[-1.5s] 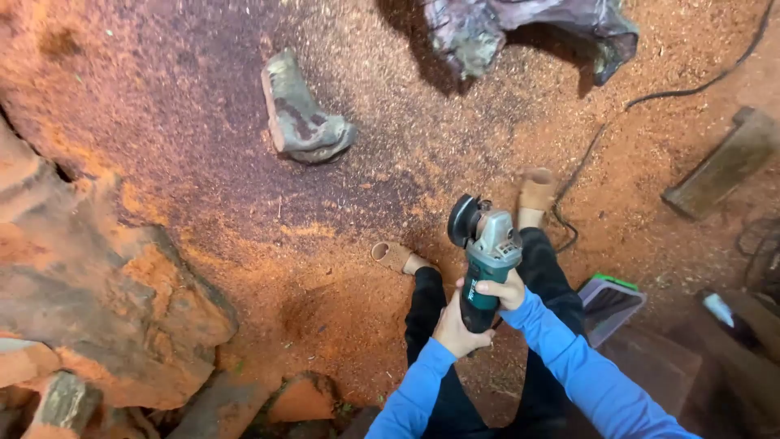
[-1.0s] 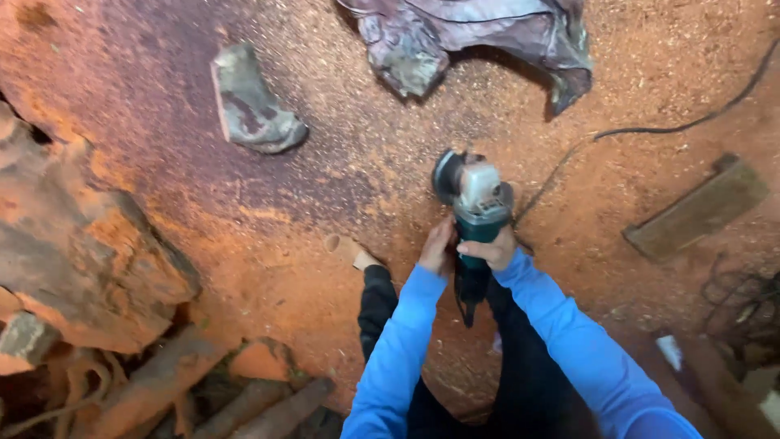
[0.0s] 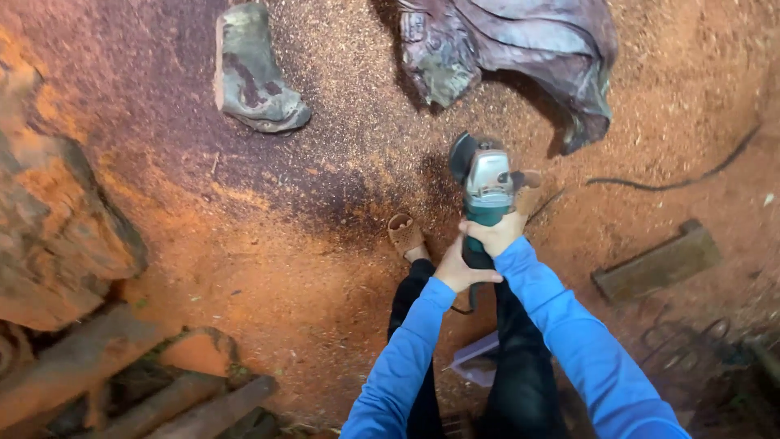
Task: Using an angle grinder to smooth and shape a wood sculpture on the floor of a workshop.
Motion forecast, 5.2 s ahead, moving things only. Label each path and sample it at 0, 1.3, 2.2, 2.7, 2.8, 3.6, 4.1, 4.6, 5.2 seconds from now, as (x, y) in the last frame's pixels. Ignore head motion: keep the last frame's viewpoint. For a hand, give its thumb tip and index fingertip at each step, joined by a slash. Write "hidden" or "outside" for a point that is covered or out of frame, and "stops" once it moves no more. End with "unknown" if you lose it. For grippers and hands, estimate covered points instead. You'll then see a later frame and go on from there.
left hand: (505, 275)/(485, 231) (491, 182)/(469, 171) (503, 178)/(480, 162) (499, 183)/(476, 166) (498, 182)/(478, 168) (492, 179)/(474, 165) (486, 178)/(467, 160) (487, 177)/(469, 157) (479, 187)/(460, 173)
right hand: (456, 233)/(469, 215) (437, 162)/(448, 150) (438, 168)/(445, 146) (434, 170)/(443, 146) (435, 170)/(444, 147) (441, 168)/(454, 145) (431, 168)/(442, 148) (430, 168)/(442, 144) (425, 184)/(434, 159)

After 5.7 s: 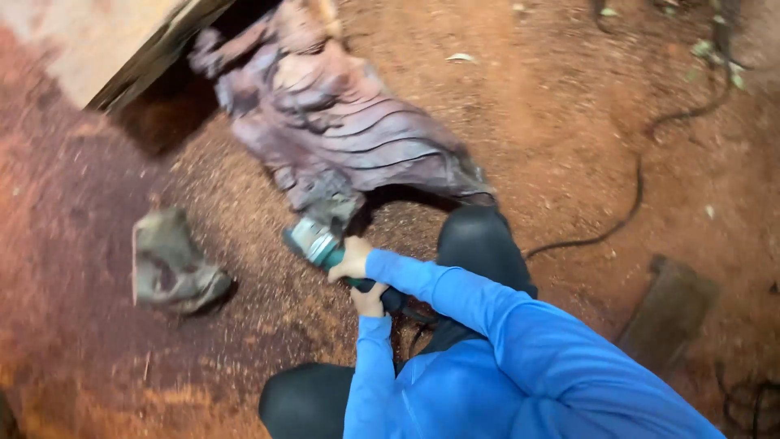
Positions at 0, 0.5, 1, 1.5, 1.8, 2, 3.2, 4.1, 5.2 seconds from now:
left hand: (402, 278)/(387, 275) (409, 285)/(393, 281) (412, 279)/(393, 275) (417, 280)/(398, 273) (436, 289)/(411, 262) (439, 304)/(418, 279) (410, 301)/(391, 293) (413, 297)/(392, 288) (424, 311)/(401, 302)
right hand: (326, 281)/(337, 260) (338, 285)/(355, 272) (342, 286)/(351, 268) (346, 284)/(351, 266) (386, 266)/(394, 248) (380, 283)/(389, 264) (350, 305)/(357, 291) (354, 304)/(362, 287) (365, 311)/(374, 295)

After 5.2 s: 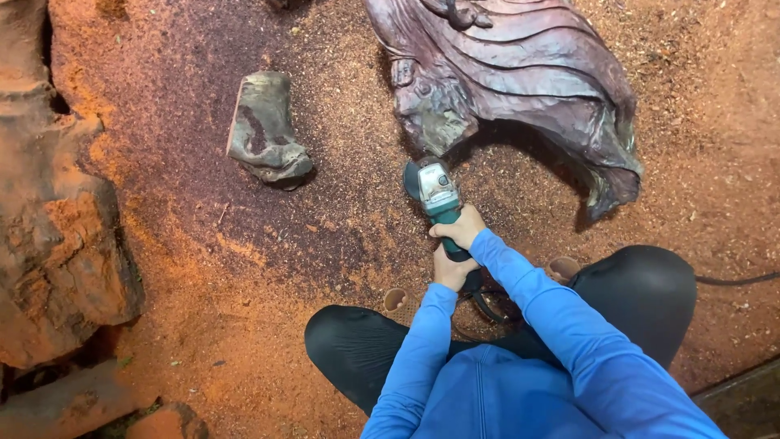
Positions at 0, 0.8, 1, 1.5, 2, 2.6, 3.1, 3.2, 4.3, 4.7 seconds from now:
left hand: (486, 257)/(465, 239) (485, 257)/(464, 240) (486, 258)/(464, 240) (486, 256)/(465, 237) (476, 255)/(456, 239) (475, 251)/(453, 233) (496, 244)/(474, 229) (496, 243)/(474, 230) (510, 223)/(488, 214) (514, 227)/(492, 214)
right hand: (425, 233)/(441, 221) (424, 232)/(439, 220) (423, 233)/(438, 222) (431, 227)/(442, 214) (417, 232)/(429, 220) (414, 226)/(425, 213) (440, 210)/(451, 203) (440, 215)/(451, 206) (454, 198)/(464, 193) (457, 197)/(466, 195)

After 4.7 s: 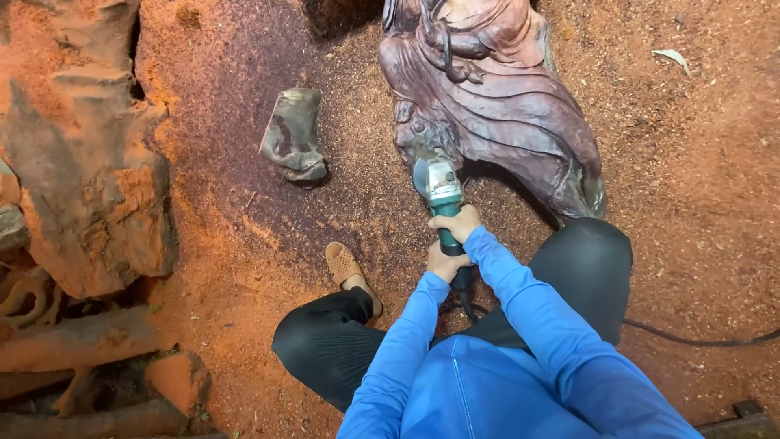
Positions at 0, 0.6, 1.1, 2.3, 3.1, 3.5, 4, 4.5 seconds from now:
left hand: (477, 259)/(462, 244) (475, 259)/(460, 244) (472, 262)/(458, 246) (472, 268)/(454, 253) (458, 275)/(445, 260) (444, 273)/(435, 257) (447, 264)/(435, 246) (439, 262)/(429, 244)
right hand: (427, 225)/(439, 224) (426, 224)/(436, 223) (424, 226)/(436, 225) (418, 244)/(427, 236) (405, 247)/(420, 240) (393, 243)/(406, 236) (385, 242)/(401, 231) (384, 237)/(399, 224)

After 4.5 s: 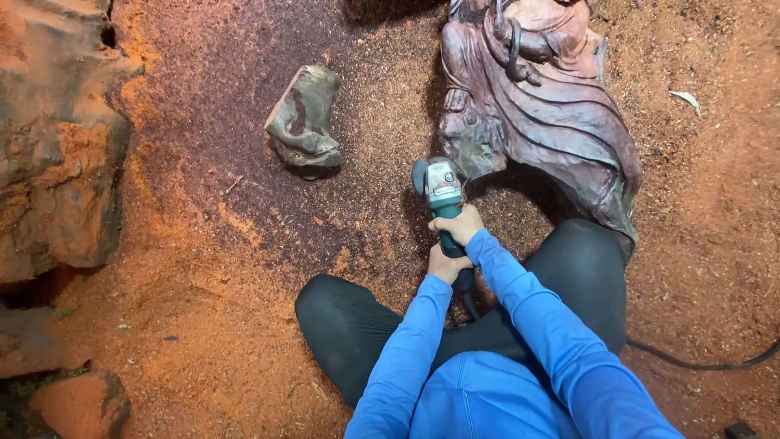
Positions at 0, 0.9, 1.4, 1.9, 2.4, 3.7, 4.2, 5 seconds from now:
left hand: (479, 259)/(462, 243) (473, 257)/(461, 241) (475, 258)/(462, 241) (476, 256)/(461, 241) (473, 260)/(461, 244) (477, 259)/(463, 244) (477, 258)/(463, 242) (494, 266)/(471, 250)
right hand: (429, 227)/(440, 218) (426, 221)/(438, 216) (426, 222)/(434, 219) (430, 219)/(436, 217) (425, 221)/(439, 216) (430, 224)/(438, 221) (429, 222)/(442, 215) (443, 244)/(446, 230)

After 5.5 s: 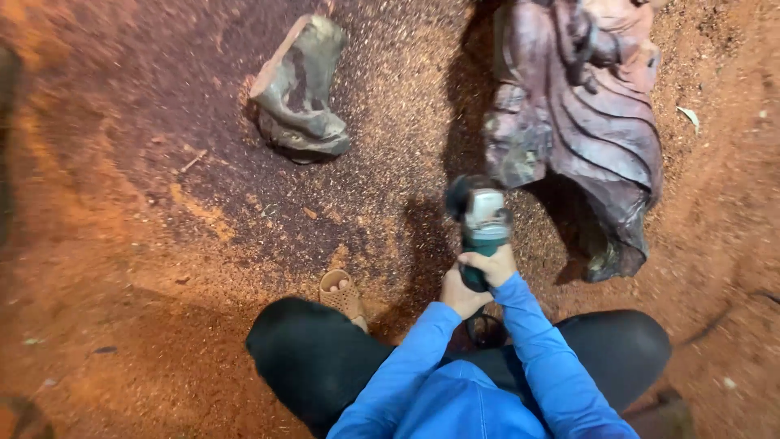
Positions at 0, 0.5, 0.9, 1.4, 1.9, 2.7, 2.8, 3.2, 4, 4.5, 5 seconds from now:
left hand: (501, 289)/(478, 263) (504, 329)/(498, 304) (495, 307)/(492, 287) (489, 303)/(481, 279) (485, 307)/(479, 283) (491, 312)/(482, 287) (491, 311)/(483, 287) (492, 310)/(482, 287) (491, 312)/(484, 286) (494, 313)/(486, 287) (490, 317)/(482, 294)
right hand: (455, 261)/(468, 243) (486, 281)/(505, 266) (455, 258)/(475, 253) (449, 256)/(470, 249) (453, 255)/(467, 247) (449, 259)/(468, 253) (449, 260)/(468, 254) (449, 261)/(468, 254) (449, 261)/(470, 257) (453, 260)/(473, 257) (445, 267)/(462, 259)

